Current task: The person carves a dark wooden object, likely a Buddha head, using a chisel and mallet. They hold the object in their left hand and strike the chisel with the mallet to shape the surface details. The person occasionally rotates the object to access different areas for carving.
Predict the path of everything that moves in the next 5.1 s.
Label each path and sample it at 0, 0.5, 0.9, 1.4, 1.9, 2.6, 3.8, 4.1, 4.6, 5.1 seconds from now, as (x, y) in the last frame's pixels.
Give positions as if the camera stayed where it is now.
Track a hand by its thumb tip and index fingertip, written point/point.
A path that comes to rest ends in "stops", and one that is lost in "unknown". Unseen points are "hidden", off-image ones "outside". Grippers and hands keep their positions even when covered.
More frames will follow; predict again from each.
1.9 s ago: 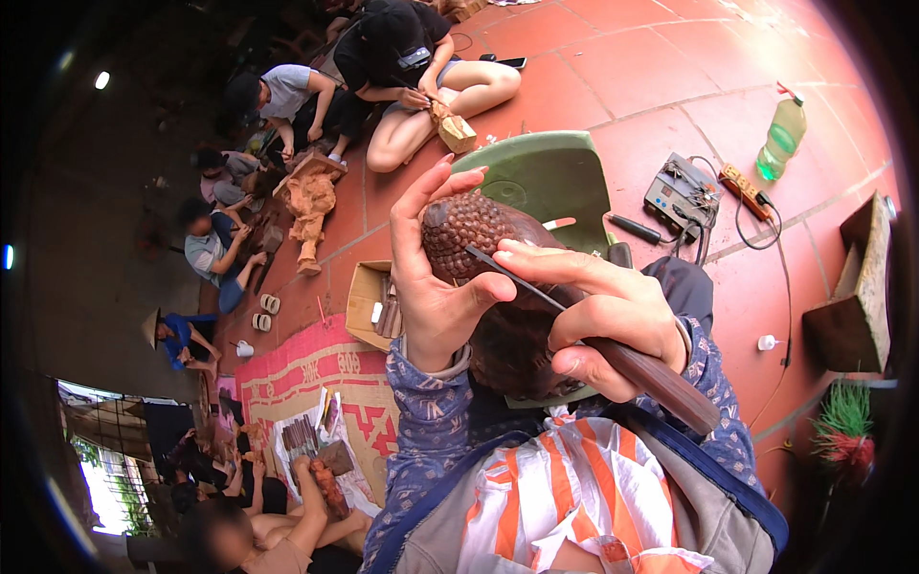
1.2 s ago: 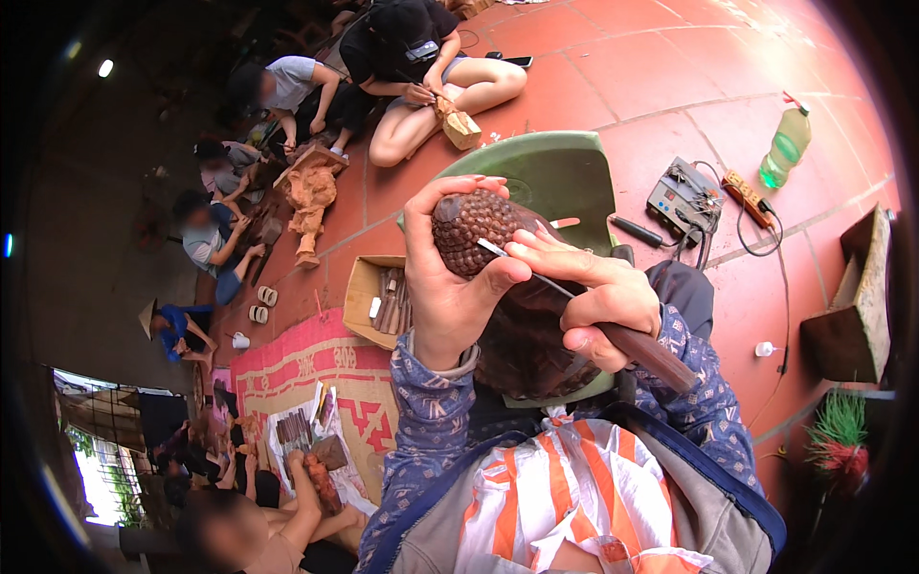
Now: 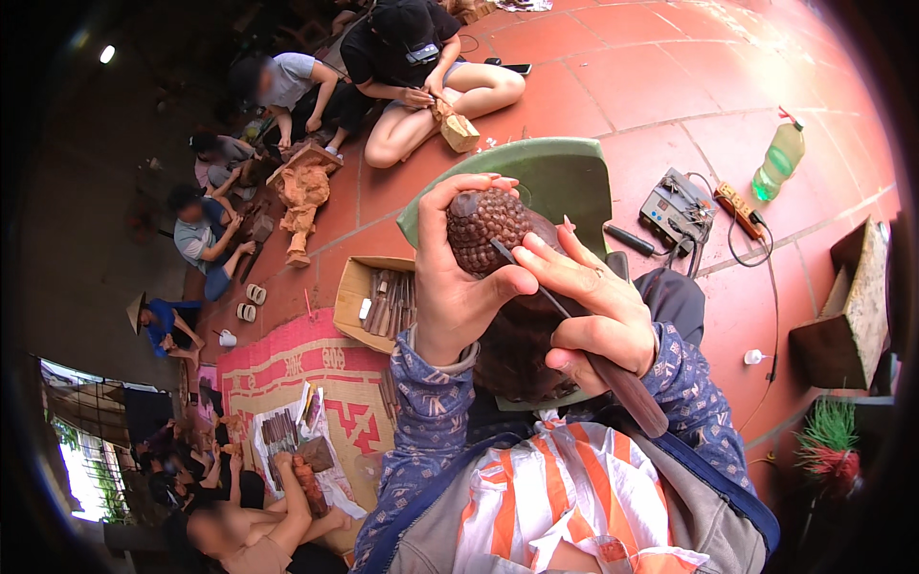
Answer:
wooden-handled chisel: (572, 319) (574, 317) (565, 320) (561, 325) (557, 325) (554, 334) (542, 339) (536, 346) (534, 345) (578, 359)
left hand: (541, 294)/(477, 175) (543, 295)/(480, 176) (534, 292)/(477, 175) (528, 298)/(482, 173) (530, 294)/(483, 173) (522, 302)/(485, 171) (528, 296)/(486, 171) (523, 297)/(486, 171) (530, 288)/(485, 169) (533, 323)/(486, 171)
right hand: (538, 367)/(569, 338) (543, 365)/(572, 338) (535, 355)/(568, 335) (530, 357)/(566, 339) (527, 354)/(561, 339) (518, 369)/(553, 349) (507, 366)/(545, 351) (497, 368)/(532, 359) (494, 365)/(533, 350) (521, 370)/(552, 343)

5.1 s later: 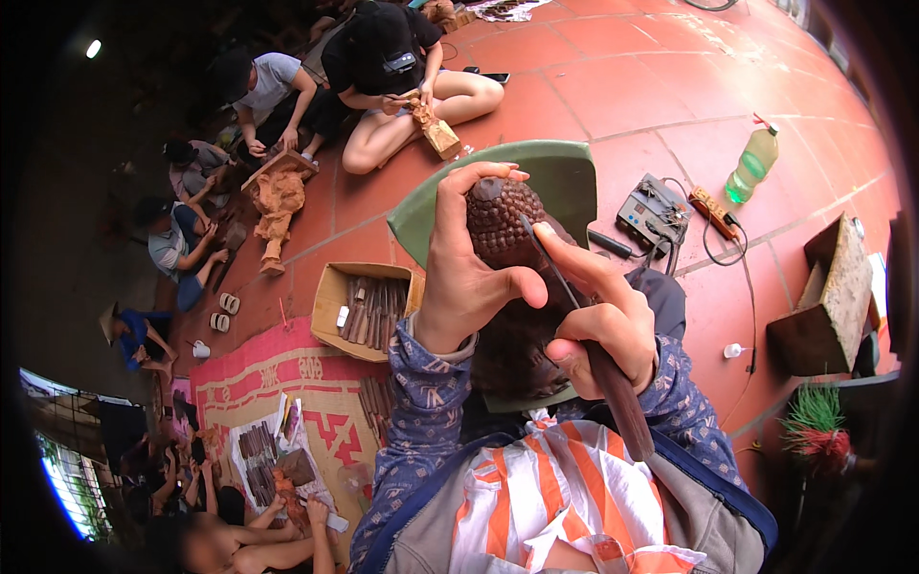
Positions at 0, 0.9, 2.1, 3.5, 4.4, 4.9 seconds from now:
wooden-handled chisel: (589, 340) (566, 328) (575, 313) (615, 322) (585, 313) (580, 307)
left hand: (548, 304)/(492, 164) (551, 292)/(495, 165) (559, 288)/(490, 167) (563, 267)/(494, 168) (547, 294)/(492, 165) (552, 281)/(493, 166)
right hand: (534, 354)/(562, 327) (524, 360)/(567, 334) (536, 350)/(566, 324) (565, 341)/(593, 321) (546, 348)/(577, 327) (543, 346)/(574, 323)

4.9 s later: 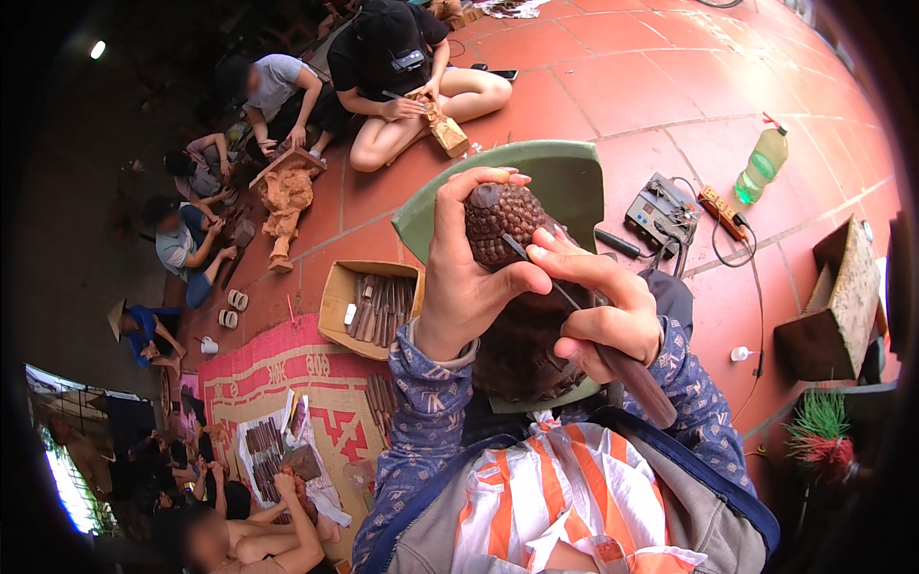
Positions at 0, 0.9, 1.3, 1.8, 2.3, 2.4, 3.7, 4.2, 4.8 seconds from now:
wooden-handled chisel: (583, 314) (593, 312) (602, 306) (599, 298) (594, 306) (596, 309) (557, 326) stops
left hand: (553, 289)/(495, 169) (554, 302)/(493, 172) (558, 291)/(490, 171) (561, 280)/(494, 173) (557, 278)/(493, 169) (556, 275)/(491, 171) (535, 302)/(500, 170) stops
right hand: (544, 354)/(576, 331) (574, 351)/(575, 327) (577, 346)/(584, 322) (583, 344)/(583, 321) (567, 343)/(574, 325) (562, 344)/(573, 330) (524, 353)/(553, 334) (527, 354)/(552, 336) (531, 341)/(555, 325)

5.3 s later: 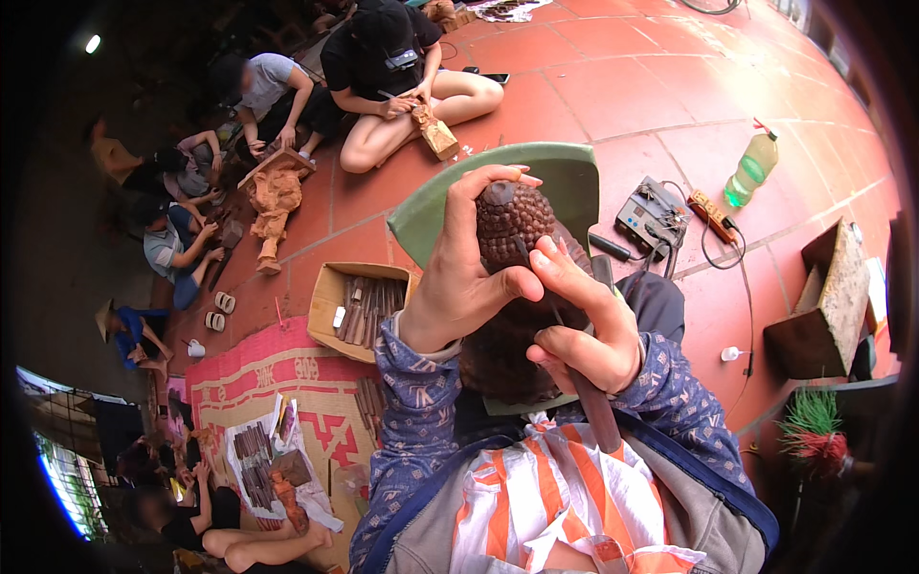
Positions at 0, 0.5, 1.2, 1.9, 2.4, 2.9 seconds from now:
wooden-handled chisel: (561, 324) (556, 321) (555, 333) (548, 339) (580, 355) (582, 356)
right hand: (527, 353)/(559, 337) (521, 347)/(548, 328) (516, 362)/(552, 342) (506, 358)/(545, 346) (526, 361)/(549, 343) (529, 359)/(551, 342)

